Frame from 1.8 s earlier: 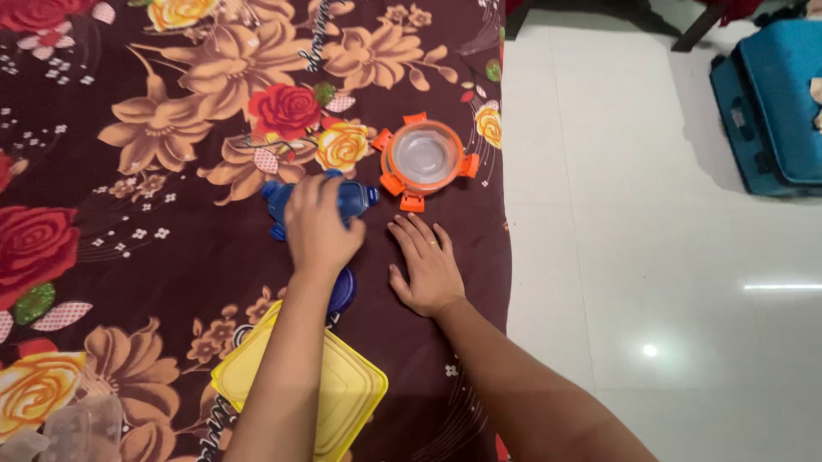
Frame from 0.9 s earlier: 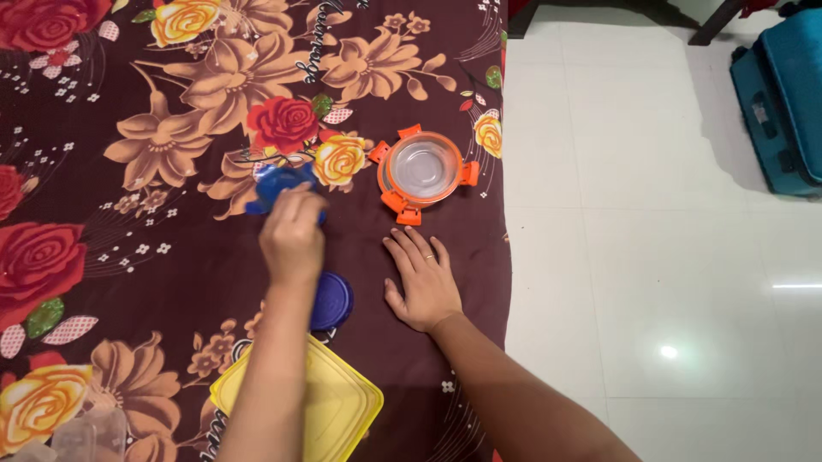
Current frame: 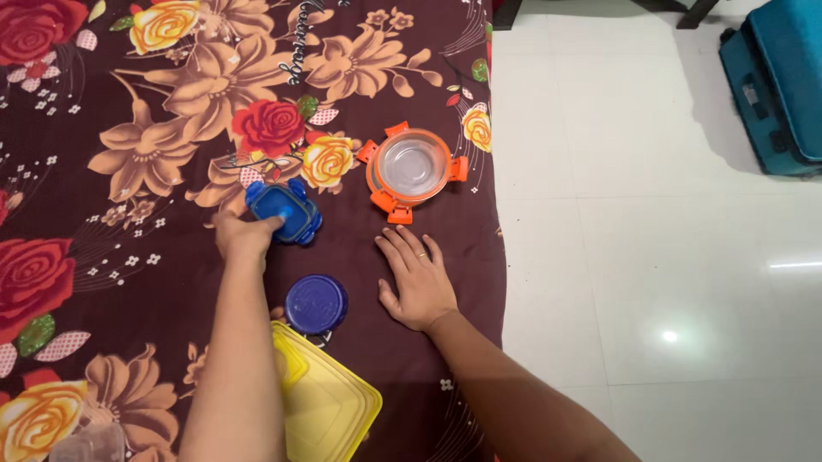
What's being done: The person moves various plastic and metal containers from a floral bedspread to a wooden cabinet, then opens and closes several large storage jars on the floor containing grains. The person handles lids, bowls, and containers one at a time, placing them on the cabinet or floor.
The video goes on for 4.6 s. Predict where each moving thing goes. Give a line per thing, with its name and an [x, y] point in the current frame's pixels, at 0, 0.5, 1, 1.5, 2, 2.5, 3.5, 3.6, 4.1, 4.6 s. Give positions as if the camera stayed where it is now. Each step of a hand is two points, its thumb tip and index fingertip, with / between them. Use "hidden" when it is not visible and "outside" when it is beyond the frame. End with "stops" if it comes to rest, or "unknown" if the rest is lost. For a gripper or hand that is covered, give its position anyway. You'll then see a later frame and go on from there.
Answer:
blue clip-lock lids: [284, 212] [279, 179] [394, 154] [388, 166] [388, 166] [388, 166] hidden hidden hidden hidden
stack of yellow rectangular lids: [308, 398] [308, 398] [308, 398] [308, 398] outside outside hidden hidden hidden hidden
left hand: [282, 219]/[235, 212] [283, 183]/[268, 179] [396, 159]/[343, 142] [252, 429]/[229, 436] [316, 437]/[292, 418] outside outside outside outside outside
right hand: [382, 285]/[381, 240] [382, 286]/[381, 240] [380, 287]/[381, 239] [378, 287]/[375, 248] [370, 413]/[362, 369] [546, 438]/[526, 371] unknown

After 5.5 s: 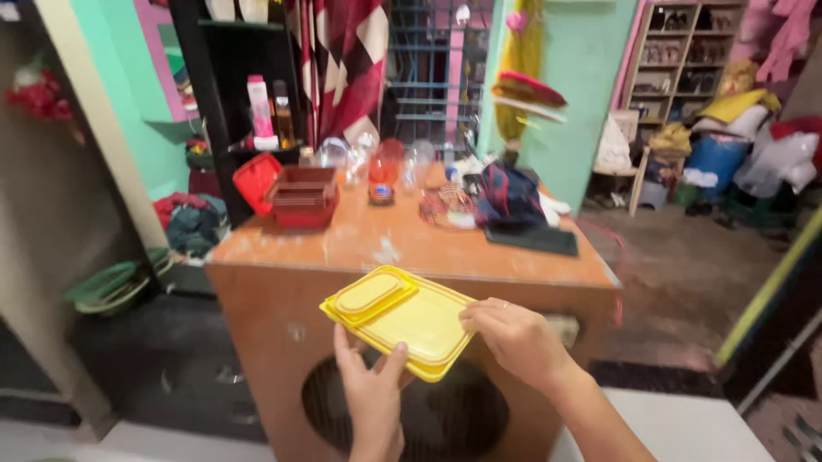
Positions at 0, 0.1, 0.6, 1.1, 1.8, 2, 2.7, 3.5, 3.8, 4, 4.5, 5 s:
stack of yellow rectangular lids: [402, 320] [399, 274] [392, 234] [383, 234] [374, 219] [374, 214] hidden hidden hidden hidden hidden hidden
left hand: [401, 350]/[344, 325] [402, 290]/[344, 265] [396, 250]/[366, 242] [357, 257]/[333, 231] [342, 241]/[328, 222] [350, 265]/[343, 242] unknown
right hand: [480, 329]/[471, 322] [466, 278]/[456, 271] [432, 224]/[433, 224] [410, 256]/[412, 244] [390, 241]/[386, 213] [382, 240]/[373, 205] unknown

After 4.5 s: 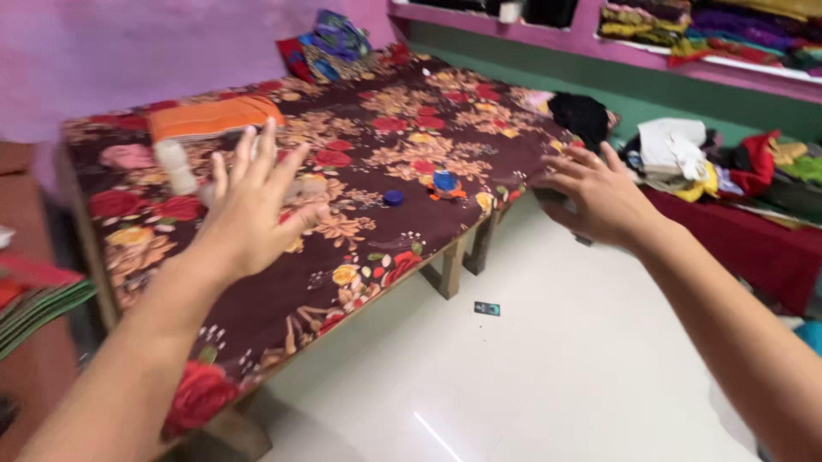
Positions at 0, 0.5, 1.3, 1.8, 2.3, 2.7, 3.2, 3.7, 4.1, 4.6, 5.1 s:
blue clip-lock lids: [444, 181] [444, 181] [444, 181] [453, 189] [488, 189] [689, 251] outside hidden hidden hidden hidden
round orange clip-lock lids: [444, 191] [444, 191] [444, 191] [453, 201] [488, 203] [689, 271] outside hidden hidden hidden hidden
left hand: [324, 210]/[300, 145] [388, 163]/[378, 127] [440, 209]/[434, 219] [450, 220]/[441, 225] [484, 218]/[476, 218] [679, 280]/[672, 288] outside outside unknown
right hand: [546, 212]/[543, 187] [545, 196]/[550, 188] [503, 175]/[501, 163] [524, 198]/[527, 192] [570, 223]/[578, 211] [708, 345]/[746, 291] outside unknown

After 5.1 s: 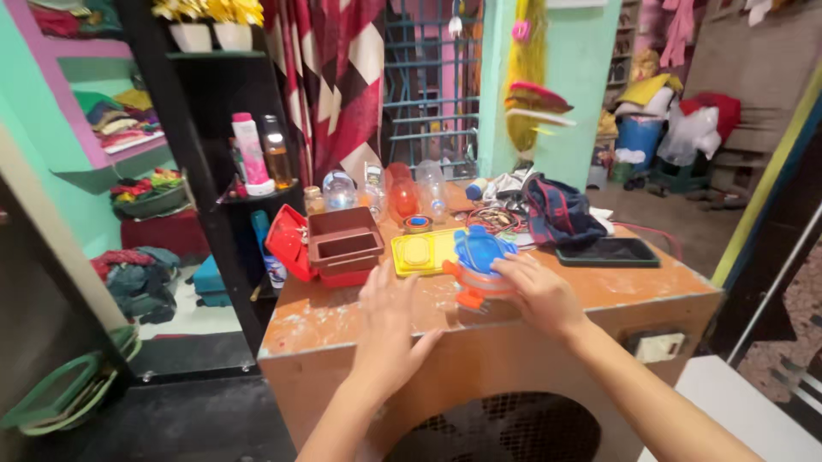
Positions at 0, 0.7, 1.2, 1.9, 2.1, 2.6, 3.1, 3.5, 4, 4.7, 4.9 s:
blue clip-lock lids: [483, 250] [451, 232] [451, 227] [451, 227] [451, 227] hidden hidden hidden hidden hidden hidden
round orange clip-lock lids: [485, 281] [456, 251] [475, 236] [475, 236] [475, 236] hidden hidden hidden hidden hidden hidden
left hand: [435, 332]/[409, 276] [437, 310]/[408, 259] [403, 298]/[385, 265] [368, 389]/[336, 364] outside unknown
right hand: [510, 292]/[500, 265] [475, 285]/[456, 241] [395, 278]/[361, 246] [309, 294]/[310, 268] [244, 393]/[234, 358] unknown

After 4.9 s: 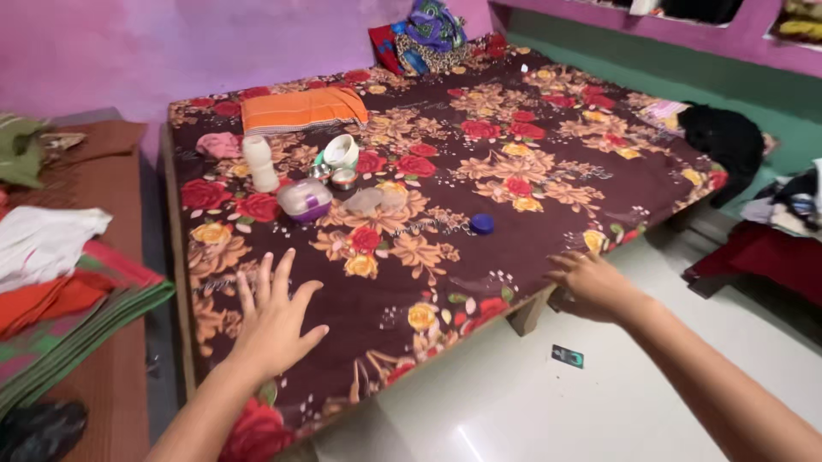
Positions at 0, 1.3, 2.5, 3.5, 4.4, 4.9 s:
steel bowl with orange rim: [321, 175] [321, 175] [392, 213] [396, 235] stops
steel bowl with orange rim: [343, 178] [343, 178] [436, 219] [434, 218] [434, 218] hidden
small clear plastic container: [392, 199] [392, 199] [392, 199] [392, 199] [396, 209] [447, 183]
small clear plastic container: hidden hidden hidden [461, 206] [484, 213] [496, 206]
left hand: [327, 328]/[319, 277] [325, 199]/[319, 182] [386, 228]/[394, 225] [388, 249]/[392, 244] [391, 215]/[398, 199] [439, 172]/[447, 168]
right hand: [557, 302]/[544, 272] [380, 206]/[368, 190] [434, 242]/[438, 231] [456, 221]/[457, 215] [481, 223]/[482, 205] [507, 203]/[507, 202]

